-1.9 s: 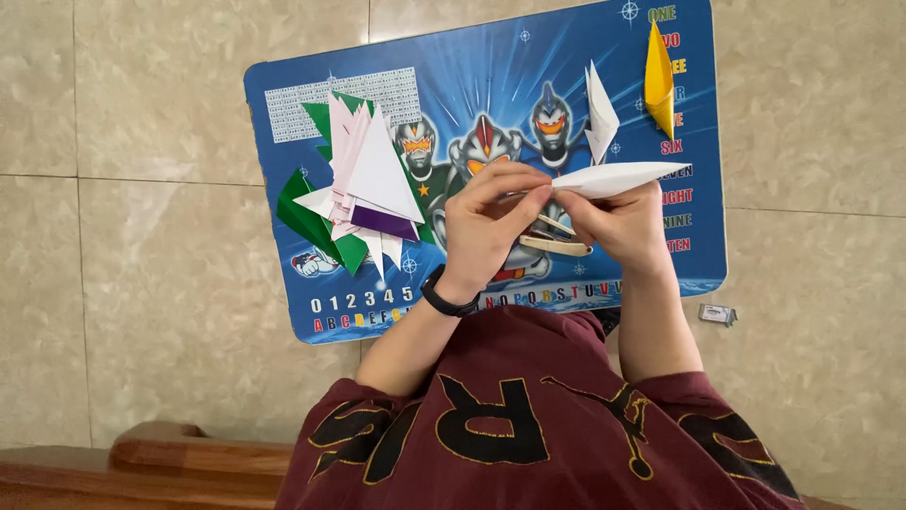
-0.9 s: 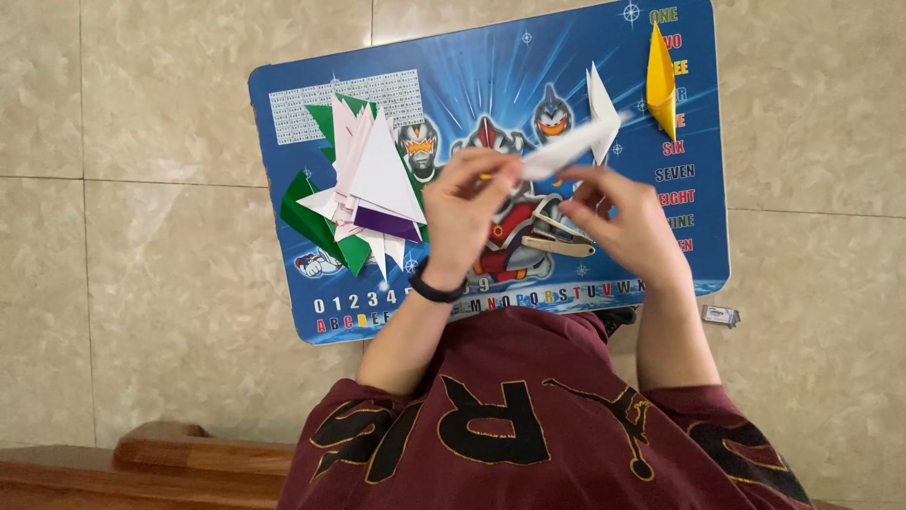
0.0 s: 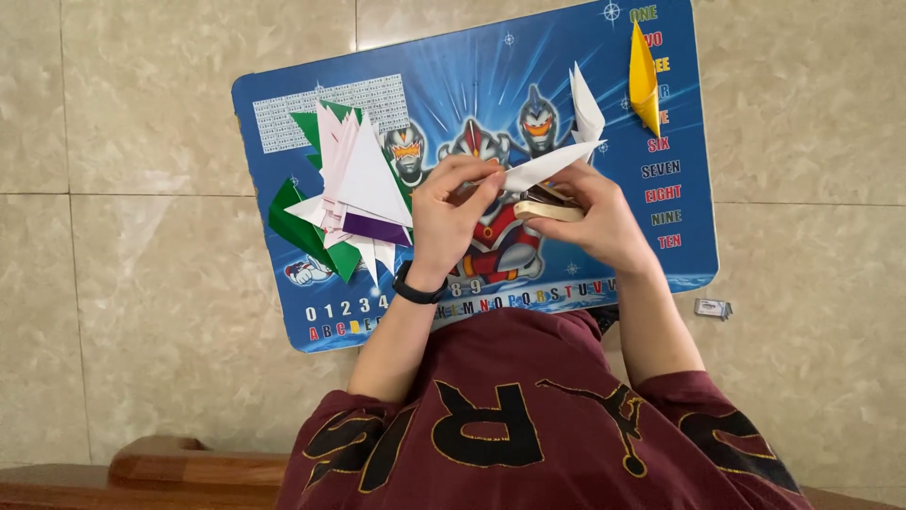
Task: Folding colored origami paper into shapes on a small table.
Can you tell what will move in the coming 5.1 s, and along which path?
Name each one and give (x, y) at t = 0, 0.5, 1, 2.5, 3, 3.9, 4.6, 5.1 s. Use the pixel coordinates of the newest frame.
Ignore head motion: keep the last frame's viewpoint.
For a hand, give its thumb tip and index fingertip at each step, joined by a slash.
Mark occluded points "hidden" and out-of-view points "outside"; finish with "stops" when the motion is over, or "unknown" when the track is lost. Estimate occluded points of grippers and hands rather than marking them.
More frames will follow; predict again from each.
white folded paper petal: (546, 166) (571, 179) (572, 189) (570, 182) (643, 150) (628, 137) (578, 157) (541, 148)
white folded paper petal: (586, 108) (586, 108) (586, 108) (586, 108) (594, 100) (570, 157) (568, 168) (544, 150)
cream stapler: (549, 207) (554, 207) (558, 208) hidden (561, 254) stops
left hand: (499, 176)/(497, 166) (515, 190)/(516, 179) (534, 208)/(529, 184) (537, 218)/(547, 187) (602, 143)/(589, 105) (555, 187)/(552, 120) (551, 191)/(562, 153) (541, 172)/(542, 152)
right hand: (529, 226)/(538, 181) (528, 227)/(542, 183) (531, 220)/(552, 199) (540, 223)/(534, 226) (606, 180)/(607, 187) (586, 173)/(589, 173) (535, 205)/(554, 204) (531, 198)/(548, 191)

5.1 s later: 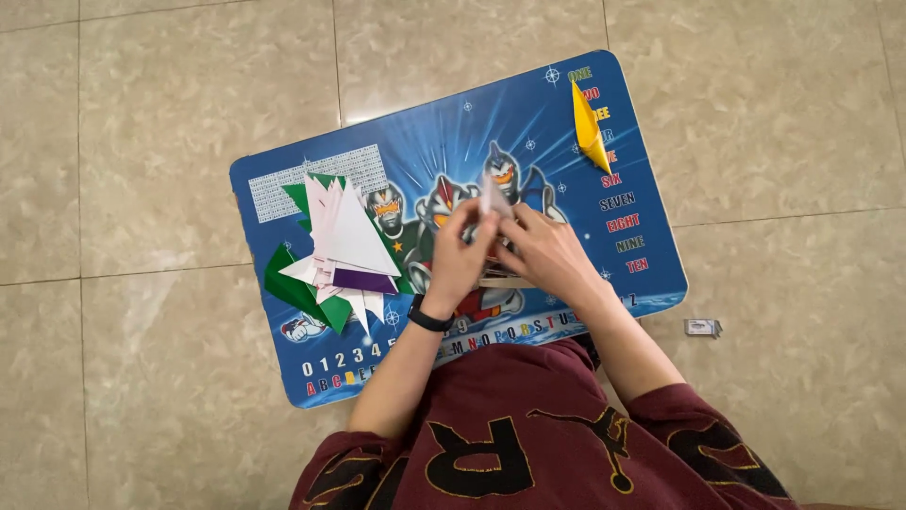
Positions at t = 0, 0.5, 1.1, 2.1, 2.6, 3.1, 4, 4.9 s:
white folded paper petal: (493, 197) (498, 189) (481, 204) (566, 140) (552, 147) stops
white folded paper petal: (493, 197) (498, 188) (482, 203) (566, 140) (552, 147) stops
white paper triangle: (358, 241) (358, 241) (358, 241) (358, 241) (361, 221) (378, 225) (404, 244) (376, 220)
purple paper triangle: (364, 280) (364, 280) (364, 280) (364, 280) hidden hidden hidden (385, 275)
left hand: (495, 217)/(496, 201) (497, 213)/(494, 201) (511, 217)/(511, 229) (426, 254)/(422, 233) (407, 250)/(380, 227) (385, 253)/(383, 240) (409, 269)/(401, 277) (366, 271)/(370, 273)
right hand: (495, 242)/(509, 235) (515, 218)/(520, 188) (519, 216)/(513, 203) (575, 165)/(586, 158) (564, 177)/(581, 166) (556, 186)/(562, 182) (520, 221)/(519, 216) (423, 285)/(399, 261)

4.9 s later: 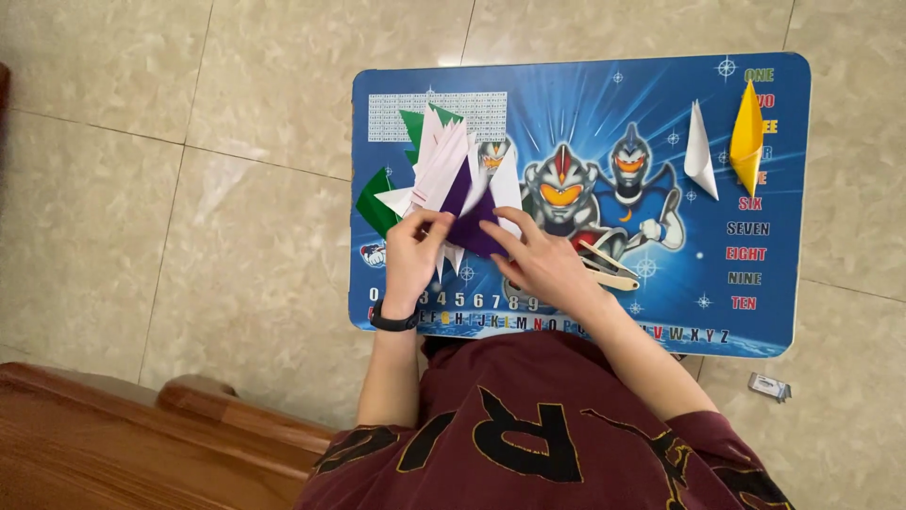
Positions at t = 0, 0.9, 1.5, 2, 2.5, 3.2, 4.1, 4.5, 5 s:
purple paper triangle: (477, 229) (510, 224) (453, 206) (498, 221) (539, 209) (565, 224) (580, 226) (600, 203) (592, 231)
left hand: (448, 218)/(450, 222) (456, 199)/(481, 219) (386, 196)/(416, 206) (439, 190)/(466, 206) (476, 174)/(479, 179) (570, 236)/(571, 200) (581, 223)/(572, 209) (574, 223)/(572, 236) (570, 242)/(585, 205)
right hand: (500, 250)/(487, 219) (540, 215)/(561, 175) (531, 225)/(532, 199) (541, 218)/(539, 187) (569, 203)/(568, 206) (566, 221)/(564, 212) (594, 199)/(594, 203) (620, 190)/(620, 182) (622, 227)/(617, 210)

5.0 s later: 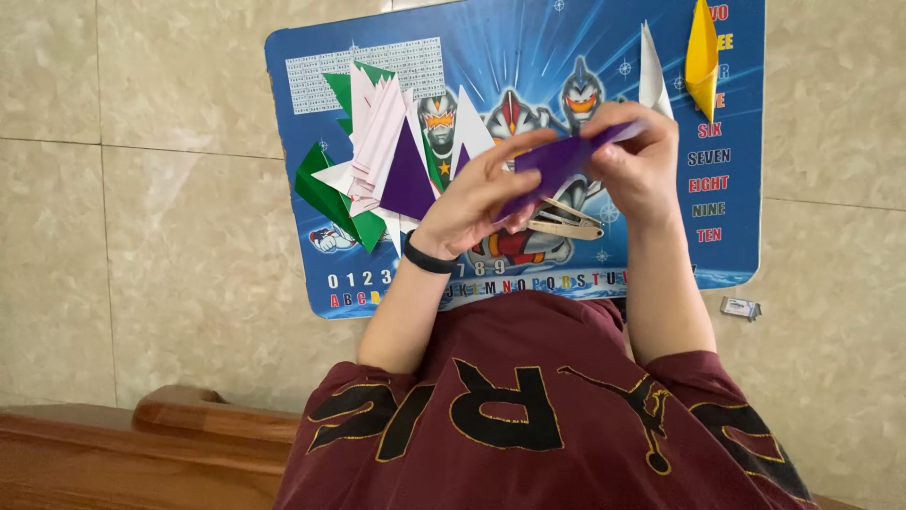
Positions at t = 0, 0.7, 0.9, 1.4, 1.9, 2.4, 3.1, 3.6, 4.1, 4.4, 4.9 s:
purple paper triangle: (559, 162) (547, 150) (545, 149) (540, 151) (540, 152) (537, 146) (549, 138) (538, 177) (466, 134) (484, 126) (518, 147)
left hand: (537, 177)/(553, 129) (528, 152)/(520, 149) (525, 149)/(517, 153) (511, 145)/(509, 151) (509, 150)/(507, 155) (500, 143)/(498, 153) (509, 133)/(503, 159) (559, 168)/(553, 161) (431, 77)/(438, 79) (468, 93)/(479, 96) (528, 125)/(521, 126)
right hand: (594, 150)/(589, 129) (598, 120)/(599, 134) (600, 118)/(601, 138) (600, 120)/(600, 140) (604, 120)/(612, 146) (655, 100)/(646, 113) (583, 135)/(592, 164) (535, 193)/(546, 192) (559, 181)/(561, 181) (521, 171)/(534, 113) (557, 147)/(560, 140)

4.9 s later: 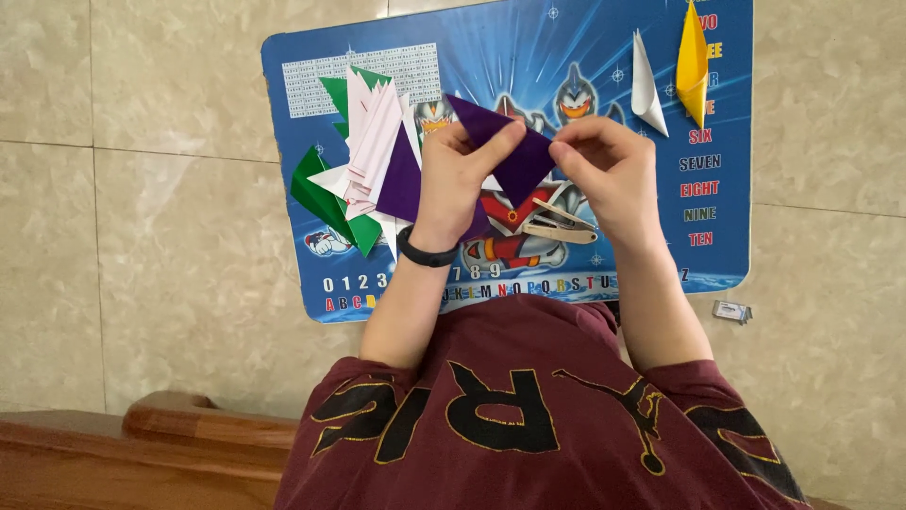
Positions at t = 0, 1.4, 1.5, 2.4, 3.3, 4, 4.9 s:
purple paper triangle: (512, 152) (567, 144) (563, 143) (524, 172) (543, 151) (588, 157) (580, 186)
left hand: (521, 129)/(515, 130) (535, 154)/(547, 153) (535, 146)/(540, 141) (505, 149)/(506, 145) (546, 174)/(517, 102) (561, 177)/(560, 167) (564, 190)/(576, 174)
right hand: (551, 150)/(553, 144) (555, 114)/(562, 114) (545, 122)/(555, 126) (579, 141)/(579, 152) (584, 144)/(588, 131) (578, 174)/(586, 138) (612, 167)/(603, 154)

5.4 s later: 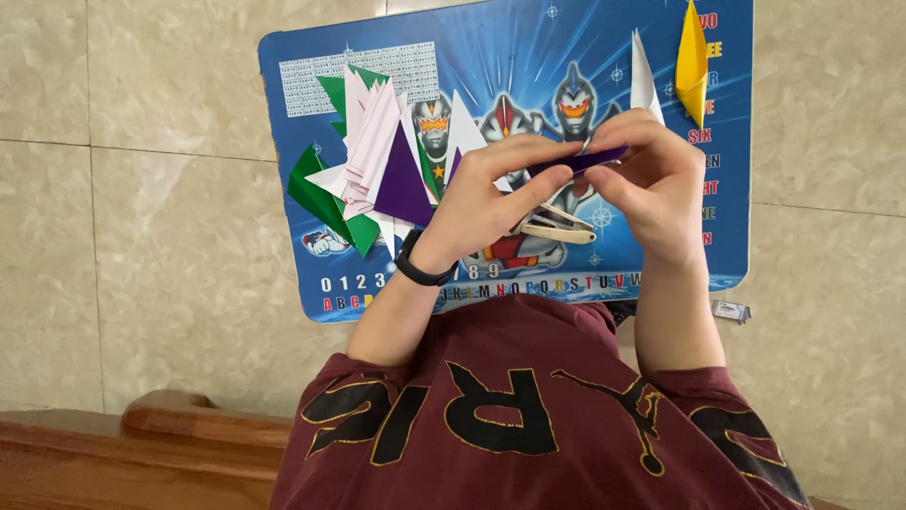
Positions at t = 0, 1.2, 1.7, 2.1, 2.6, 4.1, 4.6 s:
purple paper triangle: (580, 162) (577, 156) (575, 158) (581, 159) (580, 156) (546, 178) (528, 143)
left hand: (566, 176)/(577, 148) (560, 163)/(567, 151) (554, 163)/(560, 152) (562, 178)/(563, 156) (560, 175)/(560, 150) (577, 148)/(578, 126) (539, 72)/(541, 63)
right hand: (584, 165)/(593, 145) (602, 147)/(599, 141) (634, 130)/(621, 132) (645, 126)/(627, 124) (628, 123)/(620, 126) (560, 159)/(558, 148) (539, 172)/(546, 176)

